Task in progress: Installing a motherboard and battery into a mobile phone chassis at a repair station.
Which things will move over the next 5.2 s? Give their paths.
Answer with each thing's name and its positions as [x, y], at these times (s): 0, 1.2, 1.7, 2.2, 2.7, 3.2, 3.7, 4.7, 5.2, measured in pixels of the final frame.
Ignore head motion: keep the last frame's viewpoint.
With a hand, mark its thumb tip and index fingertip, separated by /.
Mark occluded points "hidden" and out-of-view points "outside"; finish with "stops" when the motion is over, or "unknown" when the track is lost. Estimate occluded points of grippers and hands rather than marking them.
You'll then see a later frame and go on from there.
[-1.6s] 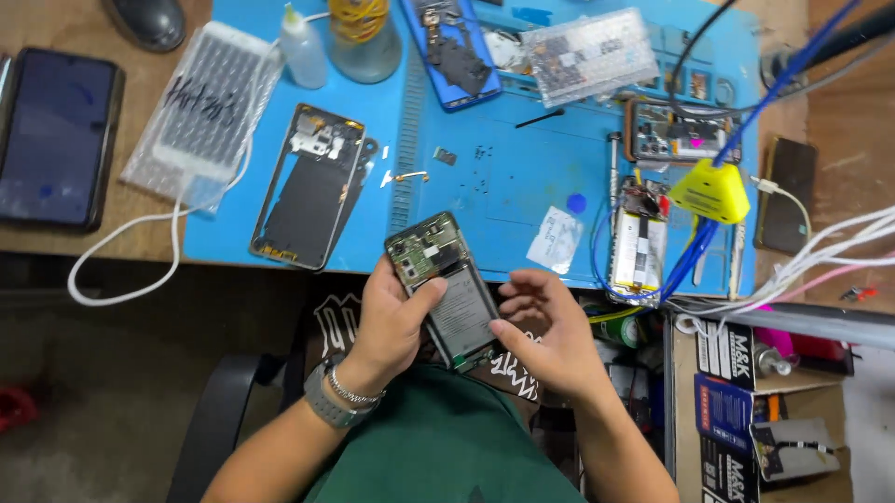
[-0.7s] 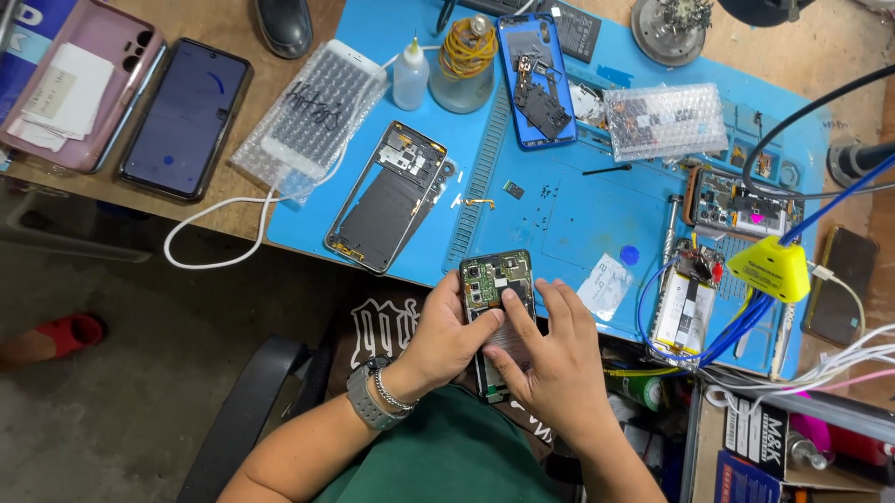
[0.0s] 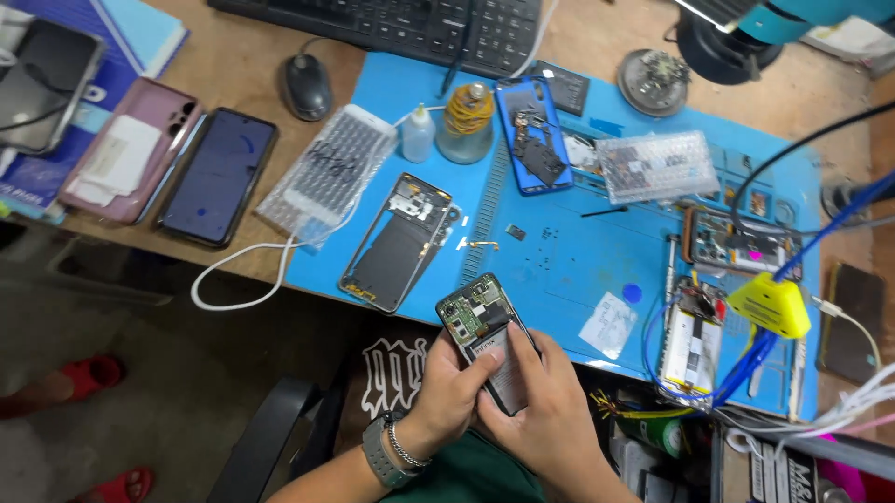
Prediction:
open phone chassis with motherboard and battery: [491, 342] [344, 330] [335, 330] [318, 333] [367, 325] [412, 324] [419, 322] [485, 319] [480, 319]
hollow silver-edged phone midframe: [396, 243] [407, 239] [405, 245] [439, 273] [519, 269] [537, 288] [547, 290] [483, 314] [478, 317]
left hand: [496, 344]/[497, 315] [333, 325]/[331, 295] [325, 326]/[322, 294] [310, 330]/[300, 284] [359, 323]/[355, 286] [405, 316]/[400, 279] [412, 311]/[404, 282] [425, 292]/[479, 276] [434, 295]/[478, 279]
right hand: [482, 388]/[511, 324] [427, 254]/[441, 245] [433, 257]/[449, 267] [454, 266]/[471, 279] [527, 277]/[537, 284] [534, 311]/[541, 287] [544, 310]/[545, 290] [462, 358]/[487, 305] [455, 365]/[487, 304]

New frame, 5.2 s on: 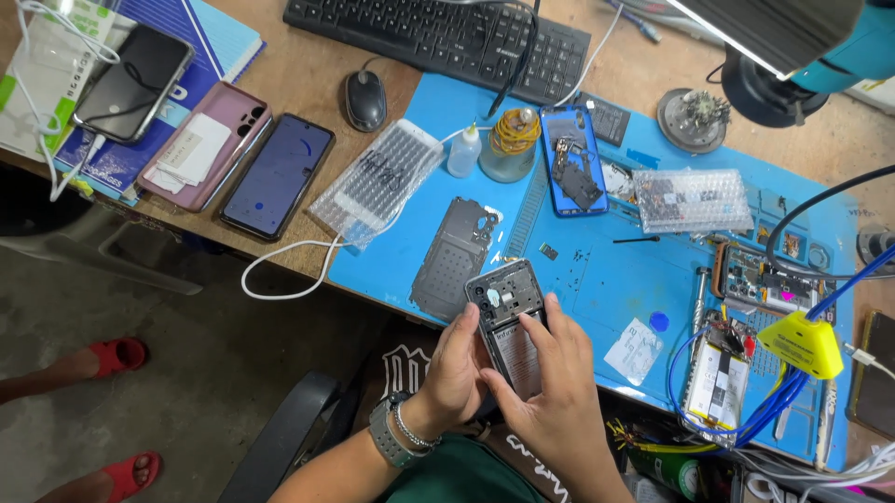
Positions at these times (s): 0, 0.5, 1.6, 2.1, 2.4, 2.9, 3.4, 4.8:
open phone chassis with motherboard and battery: [515, 333] [519, 331] [547, 321] [562, 332] [561, 332] [543, 330] [501, 320] [453, 271]
hollow silver-edged phone midframe: [513, 330] [515, 327] [546, 319] [559, 332] [558, 332] [538, 330] [493, 318] [627, 332]
left hand: [472, 305]/[514, 294] [476, 306]/[517, 292] [505, 293]/[541, 288] [540, 316]/[534, 279] [538, 316]/[532, 279] [522, 339]/[519, 284] [469, 327]/[487, 287] [451, 278]/[411, 234]
right hand: [486, 375]/[523, 318] [488, 375]/[541, 305] [554, 376]/[551, 326] [563, 390]/[570, 327] [560, 389]/[566, 327] [543, 384]/[545, 329] [495, 376]/[509, 316] [639, 386]/[638, 340]

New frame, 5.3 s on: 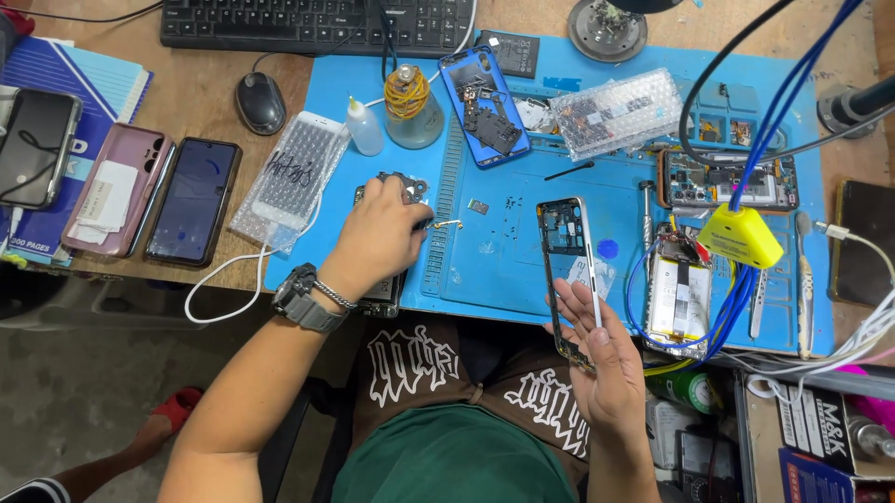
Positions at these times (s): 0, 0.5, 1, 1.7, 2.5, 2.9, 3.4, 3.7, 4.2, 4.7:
hollow silver-edged phone midframe: [571, 284] [554, 286] [508, 300] [490, 319] [489, 352] [485, 370] [489, 370] [488, 366] [490, 344] [511, 332]
left hand: [424, 231]/[428, 215] [421, 233]/[417, 224] [484, 271]/[486, 275] [479, 275]/[480, 276] [473, 291]/[470, 295] [462, 312]/[447, 313] [468, 317]/[455, 312] [474, 308]/[470, 299] [421, 210]/[427, 200] [421, 207]/[418, 206]
right hand: [596, 330]/[577, 287] [592, 328]/[562, 289] [553, 331]/[515, 307] [532, 333]/[492, 324] [521, 351]/[515, 394] [523, 352]/[486, 357] [533, 345]/[498, 356] [524, 344]/[490, 356] [541, 335]/[504, 340] [566, 330]/[524, 333]

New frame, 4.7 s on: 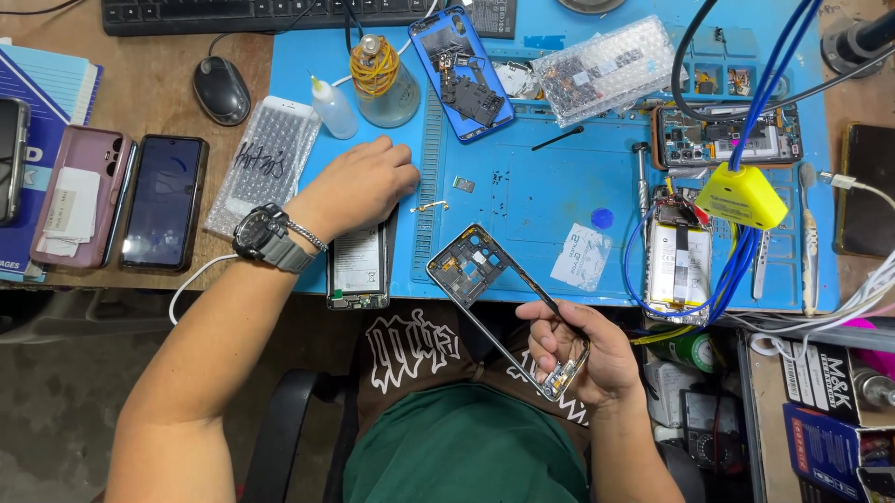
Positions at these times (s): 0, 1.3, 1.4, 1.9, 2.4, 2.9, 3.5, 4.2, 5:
hollow silver-edged phone midframe: [508, 312] [473, 340] [473, 340] [475, 347] [478, 348] [478, 348] [484, 350] [480, 345] [480, 337]
left hand: [405, 188]/[401, 187] [498, 281]/[489, 288] [500, 285]/[487, 290] [497, 290]/[490, 305] [487, 293]/[496, 305] [487, 296]/[499, 304] [500, 307]/[494, 305] [492, 286]/[497, 296] [463, 279]/[497, 282]
right hand: [564, 306]/[521, 312] [532, 320]/[493, 329] [532, 320]/[494, 331] [534, 324]/[494, 336] [536, 325]/[496, 336] [537, 325]/[498, 336] [540, 325]/[502, 338] [538, 323]/[498, 334] [531, 311]/[495, 327]

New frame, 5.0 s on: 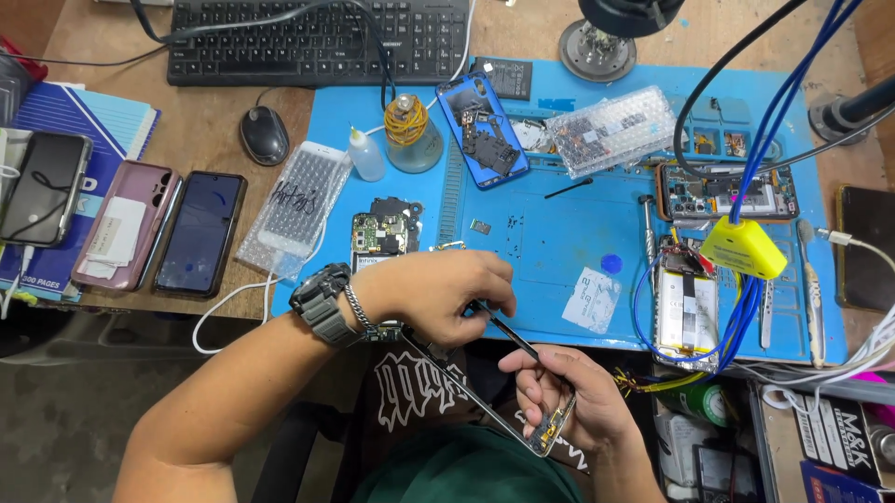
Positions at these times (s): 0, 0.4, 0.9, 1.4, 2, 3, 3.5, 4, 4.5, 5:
open phone chassis with motherboard and battery: [378, 254] [378, 254] [378, 254] [378, 254] [386, 271] [388, 256] [381, 271] stops
hollow silver-edged phone midframe: [489, 374] [489, 380] [457, 344] [488, 340] [555, 330] [573, 319] [579, 324] [586, 329] [593, 335] [595, 321]
left hand: [476, 316]/[508, 321] [479, 317]/[489, 323] [458, 308]/[452, 323] [460, 306]/[450, 292] [405, 280]/[356, 266] [415, 285]/[350, 260] [405, 269]/[357, 258] [370, 260]/[363, 249] [379, 269]/[384, 232] [380, 273]/[381, 229]

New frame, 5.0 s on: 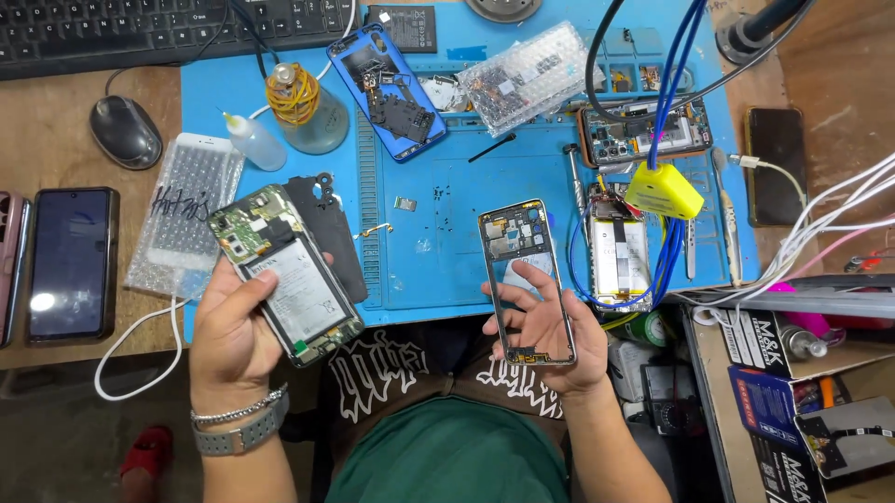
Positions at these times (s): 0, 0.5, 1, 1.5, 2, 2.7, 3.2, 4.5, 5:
open phone chassis with motherboard and battery: [285, 275] [400, 287] [464, 280] [449, 269] [355, 280] [361, 292] [365, 294] [351, 302] [346, 302]
hollow silver-edged phone midframe: [526, 282] [536, 275] [527, 257] [520, 254] [543, 242] [558, 245] [515, 248] [511, 259] [513, 259]
left hand: [278, 276]/[271, 224] [389, 281]/[392, 242] [409, 259]/[450, 226] [398, 249]/[440, 213] [282, 276]/[334, 223] [285, 286]/[338, 233] [286, 292]/[336, 237] [276, 302]/[331, 242] [271, 302]/[329, 240]
right hand: [573, 293]/[514, 265] [573, 291]/[528, 254] [538, 295]/[555, 237] [532, 265]/[533, 229] [579, 245]/[548, 223] [595, 253]/[595, 234] [552, 261]/[564, 231] [552, 257]/[552, 262] [539, 228]/[541, 235]

